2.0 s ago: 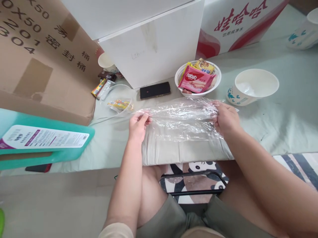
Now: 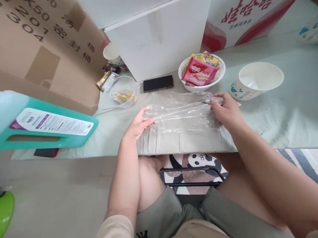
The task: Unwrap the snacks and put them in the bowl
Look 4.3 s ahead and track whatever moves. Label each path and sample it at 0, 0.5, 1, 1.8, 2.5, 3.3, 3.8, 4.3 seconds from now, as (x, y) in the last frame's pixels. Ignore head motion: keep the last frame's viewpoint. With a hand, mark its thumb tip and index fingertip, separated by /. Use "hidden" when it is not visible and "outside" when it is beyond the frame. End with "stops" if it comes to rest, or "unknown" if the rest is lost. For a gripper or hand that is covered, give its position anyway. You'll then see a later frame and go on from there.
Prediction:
clear plastic wrap sheet: (180, 114) (174, 125) (184, 125) (188, 119) (188, 112) (189, 116) (182, 112) (187, 122)
left hand: (154, 118)/(149, 108) (153, 130)/(149, 116) (146, 136)/(137, 117) (157, 119)/(157, 119) (167, 114)/(161, 105) (181, 124)/(185, 115) (185, 138)/(188, 126) (173, 122)/(181, 120)
right hand: (209, 101)/(211, 98) (200, 124)/(193, 122) (202, 118)/(197, 109) (225, 113)/(223, 114) (215, 90)/(216, 92) (188, 126)/(183, 115) (191, 129)/(189, 124) (199, 117)/(198, 113)

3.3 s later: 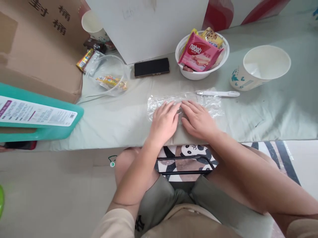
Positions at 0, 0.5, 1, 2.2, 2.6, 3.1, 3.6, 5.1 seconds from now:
clear plastic wrap sheet: (185, 108) (178, 103) (183, 113) (181, 115) (182, 116) (187, 106) (185, 115) (252, 69)
left hand: (175, 116)/(181, 106) (179, 131)/(183, 118) (167, 114)/(176, 112) (170, 113)/(172, 104) (168, 108)/(164, 109) (183, 109)/(179, 109) (166, 102)/(170, 110) (217, 79)/(216, 82)
right hand: (183, 118)/(178, 106) (186, 122)/(185, 116) (195, 109)/(194, 104) (195, 105)/(191, 102) (191, 113)/(197, 89) (191, 107)/(188, 108) (201, 108)/(194, 112) (191, 118)/(183, 117)

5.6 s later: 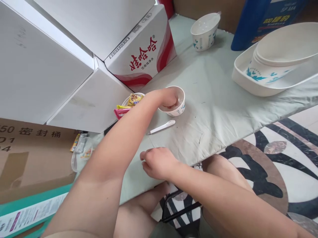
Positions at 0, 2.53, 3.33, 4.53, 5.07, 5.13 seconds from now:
white plastic bowl: (132, 104) (132, 104) (200, 35) (187, 27) stops
pink and yellow snack packets: (127, 107) (127, 107) (194, 27) (183, 20) stops
paper bowl with blue pattern: (174, 102) (184, 85) (181, 87) (206, 37) (199, 37) (199, 37)
paper bowl with blue pattern: (205, 32) (188, 33) (180, 13) hidden hidden hidden
left hand: (172, 101)/(174, 100) (201, 21)/(197, 24) (194, 52)/(205, 51) (208, 50)/(207, 41) (146, 118)/(141, 124) (135, 133)/(127, 142)
right hand: (145, 163)/(143, 162) (179, 105)/(176, 100) (179, 106)/(176, 104) (186, 104)/(178, 98) (166, 121)/(171, 127) (161, 128)/(170, 133)

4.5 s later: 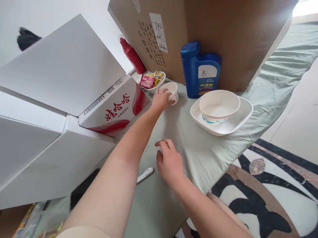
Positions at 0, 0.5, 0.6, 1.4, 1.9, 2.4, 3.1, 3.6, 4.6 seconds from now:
bundle of yellow snack sticks: hidden outside outside outside outside outside (9, 237) (45, 200) (53, 201)
clear plastic snack wrapping: hidden hidden hidden outside outside outside outside (37, 209) (45, 209)
left hand: (174, 101)/(172, 94) (122, 178)/(115, 188) (108, 201)/(95, 221) outside outside outside outside outside outside
right hand: (162, 153)/(154, 147) (143, 179)/(148, 186) (138, 189)/(147, 196) outside outside outside outside/(5, 237) (42, 210)/(42, 202) (54, 208)/(51, 201)

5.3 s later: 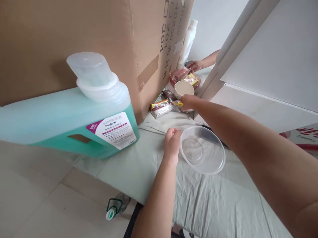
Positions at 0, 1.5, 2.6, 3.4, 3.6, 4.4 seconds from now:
white utility knife: (283, 202) (283, 202) (283, 202) (283, 202) (283, 202) (300, 206)
clear plastic bowl: (202, 150) outside stops
bundle of yellow snack sticks: (178, 104) (255, 215) (288, 203) (258, 188) (263, 212) (249, 180)
small paper bowl with blue pattern: (184, 89) (272, 182) (288, 175) stops
clear plastic snack wrapping: (178, 104) (252, 216) (272, 193) (259, 171) (264, 203) (251, 177)
left hand: (179, 131)/(180, 133) (254, 176)/(237, 155) (277, 197)/(259, 166) (266, 189)/(243, 158) (271, 211)/(250, 175) (248, 186)/(245, 176)
right hand: (184, 111)/(182, 106) (260, 228)/(245, 194) (279, 214)/(284, 188) (279, 204)/(267, 178) (266, 198)/(257, 182) (316, 228)/(316, 218)

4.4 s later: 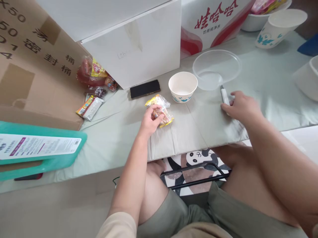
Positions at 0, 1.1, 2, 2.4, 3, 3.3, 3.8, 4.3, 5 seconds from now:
white utility knife: (225, 97) (165, 118) (187, 111) (194, 110) stops
bundle of yellow snack sticks: (160, 112) (153, 109) (155, 112) (164, 123) (169, 120) (169, 122) (167, 124) (167, 123) (167, 127)
clear plastic snack wrapping: (160, 108) (155, 105) (156, 110) (160, 118) (165, 120) (168, 121) (157, 118) (154, 113) (153, 126)
left hand: (164, 116)/(161, 110) (155, 114)/(150, 116) (156, 114)/(145, 102) (152, 112)/(152, 114) (134, 119)/(134, 116) (152, 123)/(154, 123) (142, 108)/(145, 112) (163, 131)/(163, 118) (144, 123)/(139, 126)
right hand: (224, 106)/(227, 100) (168, 125)/(172, 133) (195, 112)/(192, 111) (172, 130)/(164, 118) (205, 107)/(199, 106) (183, 121)/(180, 118) (173, 125)/(168, 116) (174, 127)/(174, 130) (172, 132)/(165, 117)

